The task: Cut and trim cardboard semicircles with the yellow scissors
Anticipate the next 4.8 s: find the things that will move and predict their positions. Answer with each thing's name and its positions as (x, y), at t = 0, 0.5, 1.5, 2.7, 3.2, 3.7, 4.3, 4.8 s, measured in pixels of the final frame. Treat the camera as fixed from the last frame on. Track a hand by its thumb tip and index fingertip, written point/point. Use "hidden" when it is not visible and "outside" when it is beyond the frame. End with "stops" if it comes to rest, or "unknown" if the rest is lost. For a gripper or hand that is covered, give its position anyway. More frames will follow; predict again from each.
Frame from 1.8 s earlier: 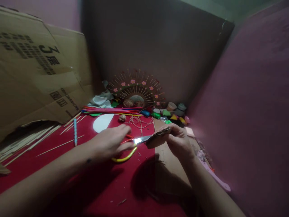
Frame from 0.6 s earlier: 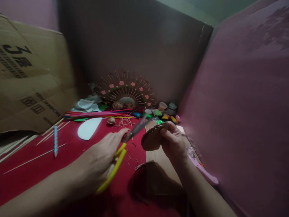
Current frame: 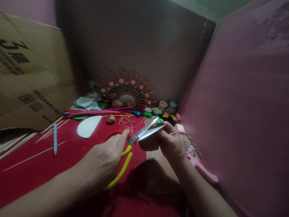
scissors with yellow and red handles: (131, 143) (129, 143) (126, 145) (121, 141) (121, 144) (122, 147) (117, 139) (122, 148)
stacked brown cardboard semicircles: (152, 138) (150, 139) (149, 142) (148, 142) stops
left hand: (122, 153)/(129, 129) (124, 150)/(128, 131) (118, 149)/(124, 133) (115, 148)/(122, 132) unknown
right hand: (157, 130)/(159, 127) (155, 131)/(157, 129) (152, 133)/(154, 131) (149, 135)/(152, 133) (148, 137)/(148, 132) (148, 138)/(150, 137) (151, 135)/(154, 132) (151, 135)/(153, 131)

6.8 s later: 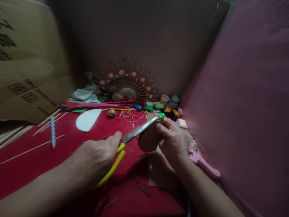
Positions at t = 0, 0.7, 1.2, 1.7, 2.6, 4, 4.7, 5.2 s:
scissors with yellow and red handles: (124, 141) (125, 143) (124, 144) (117, 134) (128, 141) (122, 139) (125, 141) (121, 137)
left hand: (116, 149)/(122, 135) (117, 151)/(123, 135) (107, 150)/(119, 137) (111, 146)/(118, 129) (120, 148)/(127, 130) (115, 149)/(123, 131) (120, 146)/(123, 131) (116, 145)/(122, 127)

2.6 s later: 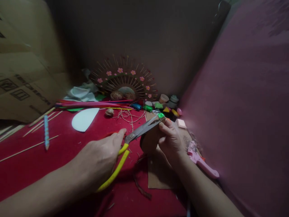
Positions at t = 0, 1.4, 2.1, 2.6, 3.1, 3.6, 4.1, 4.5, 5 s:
scissors with yellow and red handles: (127, 142) (121, 140) (124, 142) (120, 137) (126, 142) (124, 143) (116, 125) (134, 115) (144, 120)
left hand: (119, 149)/(126, 130) (114, 150)/(122, 131) (119, 147)/(122, 131) (115, 146)/(121, 127) (117, 150)/(126, 131) (119, 151)/(125, 137) (119, 137)/(118, 131) (147, 133)/(137, 135) (153, 139)/(144, 133)
right hand: (160, 124)/(161, 121) (157, 126)/(159, 125) (155, 128)/(158, 126) (159, 124)/(161, 123) (157, 125)/(161, 124) (157, 126)/(160, 125) (158, 124)/(161, 121) stops

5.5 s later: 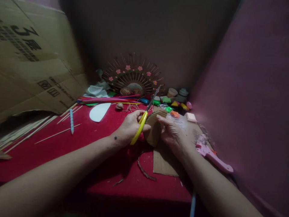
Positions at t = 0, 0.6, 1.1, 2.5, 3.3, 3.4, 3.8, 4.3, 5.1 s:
scissors with yellow and red handles: (146, 112) (143, 108) (142, 111) (141, 109) (141, 111) (141, 112) (140, 112) stops
stacked brown cardboard semicircles: (154, 127) (161, 120) (162, 120) (152, 118) (150, 120) (150, 120) (151, 120) stops
left hand: (153, 128)/(150, 118) (153, 125)/(147, 116) (153, 126)/(147, 120) (146, 122)/(139, 119) (146, 124)/(137, 119) (146, 124)/(137, 119) (147, 125)/(141, 119) (145, 117)/(138, 121) (147, 122)/(140, 118)
right hand: (156, 118)/(157, 114) (163, 114)/(165, 111) (163, 113)/(162, 112) (171, 107)/(157, 106) (163, 110)/(162, 110) (162, 112)/(162, 111) (151, 119)/(150, 122) (151, 120)/(147, 119) (151, 121)/(150, 121)

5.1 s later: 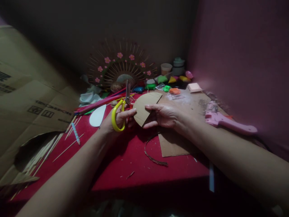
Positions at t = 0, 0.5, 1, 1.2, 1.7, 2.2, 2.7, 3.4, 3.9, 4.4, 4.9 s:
scissors with yellow and red handles: (126, 103) (127, 102) (124, 100) (123, 101) (123, 104) (122, 102) (123, 102) (120, 102) (120, 104) (119, 106) (117, 103)
stacked brown cardboard semicircles: (146, 107) (145, 104) (143, 103) (144, 101) (143, 103) (145, 100) (152, 96) (152, 95) (151, 95) (151, 96) (148, 93)
left hand: (139, 111)/(132, 109) (137, 108)/(136, 109) (141, 110)/(137, 100) (140, 112)/(131, 97) (138, 114)/(128, 98) (139, 113)/(126, 97) (140, 113)/(131, 99) (135, 114)/(131, 100) (135, 118)/(133, 106) (134, 113)/(134, 104) (132, 108)/(129, 112)
right hand: (145, 108)/(144, 109) (144, 105)/(143, 105) (142, 105)/(140, 104) (145, 101)/(143, 98) (142, 102)/(141, 97) (148, 97)/(147, 91) (157, 90)/(160, 86) (159, 89)/(162, 87) (158, 90)/(161, 86) (158, 89)/(159, 86) (145, 98)/(142, 87)

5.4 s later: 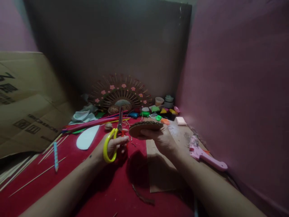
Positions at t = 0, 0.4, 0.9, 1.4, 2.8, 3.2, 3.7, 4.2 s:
scissors with yellow and red handles: (119, 129) (118, 129) (119, 133) (117, 132) hidden (140, 147) (138, 144) (138, 142)
stacked brown cardboard semicircles: (146, 129) (147, 128) (137, 140) (138, 143) (158, 127) (160, 123) stops
left hand: (130, 137)/(127, 136) (129, 137)/(127, 135) (127, 131)/(130, 137) (130, 142)/(131, 136) unknown
right hand: (142, 132)/(141, 123) (145, 128)/(146, 121) (138, 144)/(130, 137) (137, 148)/(126, 143) (161, 119)/(159, 117) (164, 116)/(158, 118) (165, 112)/(161, 111) (161, 113)/(160, 109)

